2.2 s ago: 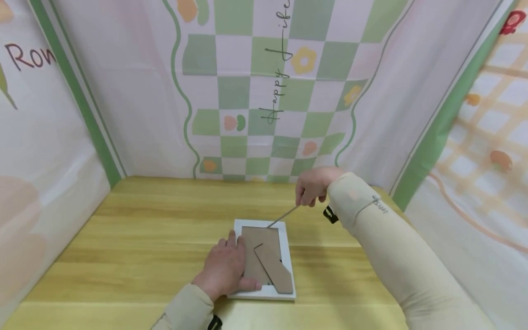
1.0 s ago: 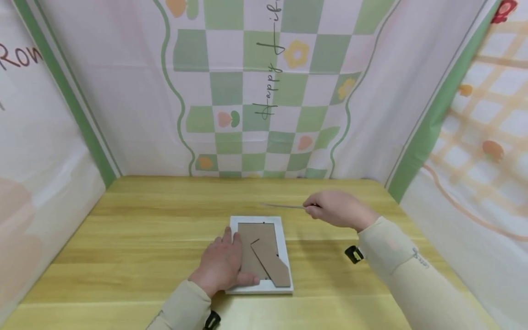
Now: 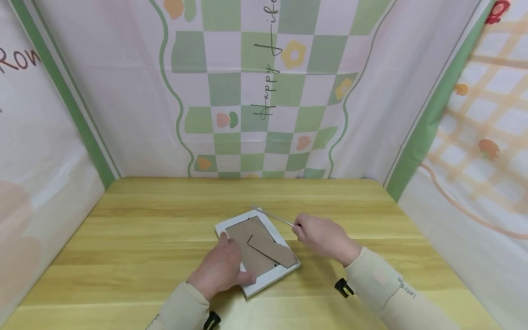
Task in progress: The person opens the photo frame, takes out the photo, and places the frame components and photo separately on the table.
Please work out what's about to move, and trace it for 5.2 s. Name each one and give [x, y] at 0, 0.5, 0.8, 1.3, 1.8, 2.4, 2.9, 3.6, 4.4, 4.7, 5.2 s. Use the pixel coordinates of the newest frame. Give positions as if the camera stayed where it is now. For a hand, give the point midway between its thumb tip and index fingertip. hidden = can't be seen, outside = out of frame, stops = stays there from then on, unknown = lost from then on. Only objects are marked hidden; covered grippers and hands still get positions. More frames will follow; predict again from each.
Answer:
black-handled screwdriver: [288, 223] [288, 226] [286, 228] [284, 227] [286, 225] [285, 224] [285, 220] [282, 218] [295, 221] [290, 218] [280, 216]
left hand: [254, 263] [249, 275] [246, 272] [244, 269] [250, 269] [249, 253] [251, 261] [255, 273] [275, 260] stops
right hand: [306, 231] [305, 233] [304, 234] [301, 234] [303, 233] [301, 232] [301, 226] [298, 225] [321, 224] [319, 213] [305, 201]

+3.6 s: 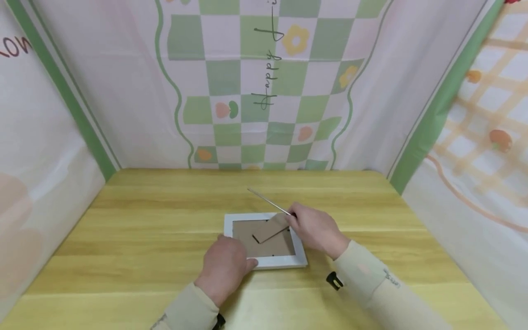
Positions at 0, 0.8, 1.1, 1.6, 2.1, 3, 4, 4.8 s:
black-handled screwdriver: [283, 211] [296, 214] [291, 212] [280, 209] [282, 220] [291, 239] [280, 235] [281, 207]
left hand: [256, 265] [276, 252] stops
right hand: [299, 218] [322, 217] [321, 206] [306, 194] [319, 220] [319, 247] [304, 245] [307, 194]

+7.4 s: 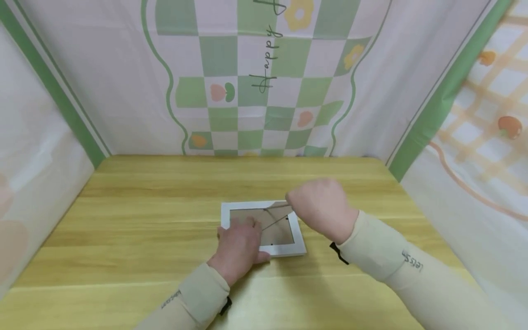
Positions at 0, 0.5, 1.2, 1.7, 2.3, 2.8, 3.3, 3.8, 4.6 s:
black-handled screwdriver: [284, 205] [286, 199] [288, 196] [288, 194] [289, 191] [290, 190] [294, 192] [299, 190] [292, 193]
right hand: [321, 201] [319, 189] [319, 185] [315, 188] [314, 185] [313, 188] [316, 192] [318, 193] [313, 209]

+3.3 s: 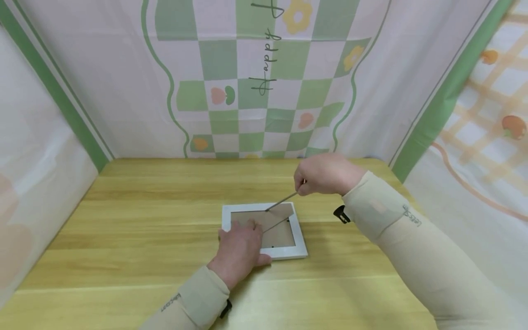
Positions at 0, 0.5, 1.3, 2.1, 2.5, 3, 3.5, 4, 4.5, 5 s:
black-handled screwdriver: [294, 194] [299, 193] [292, 196] [288, 210] [285, 213] [284, 212] [281, 207] [279, 203] [272, 196] [274, 195]
left hand: [276, 244] [277, 246] [273, 237] [269, 225] [267, 223] [266, 222] [262, 224] [261, 230] [258, 239] [255, 248]
right hand: [316, 194] [318, 195] [314, 211] [311, 228] [307, 233] [306, 232] [303, 226] [302, 221] [299, 212] [299, 211]

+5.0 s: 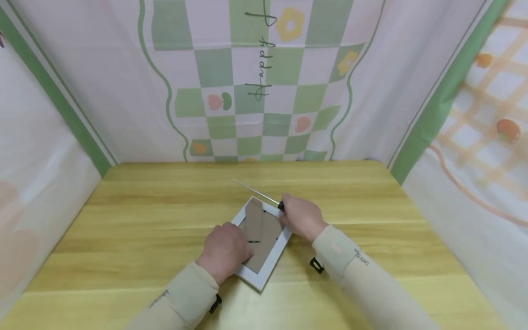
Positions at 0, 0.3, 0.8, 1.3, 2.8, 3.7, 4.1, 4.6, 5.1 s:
black-handled screwdriver: [271, 199] [275, 200] [272, 203] [272, 204] [280, 225] [275, 231] [274, 232] [274, 229] [274, 221]
left hand: [251, 252] [248, 253] [250, 255] [262, 239] [266, 245] stops
right hand: [295, 214] [297, 217] [294, 219] [293, 219] [299, 229] [299, 238] [296, 241] [297, 237] [302, 230]

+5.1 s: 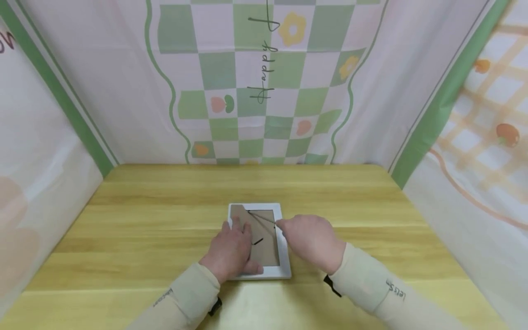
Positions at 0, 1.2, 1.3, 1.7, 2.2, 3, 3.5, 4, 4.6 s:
black-handled screwdriver: [274, 223] [277, 201] [277, 203] [280, 207] [277, 226] [266, 215] [265, 207] [267, 200] [270, 188]
right hand: [302, 232] [293, 201] [293, 203] [301, 213] [304, 231] [297, 222] [296, 202] [295, 192] [291, 186]

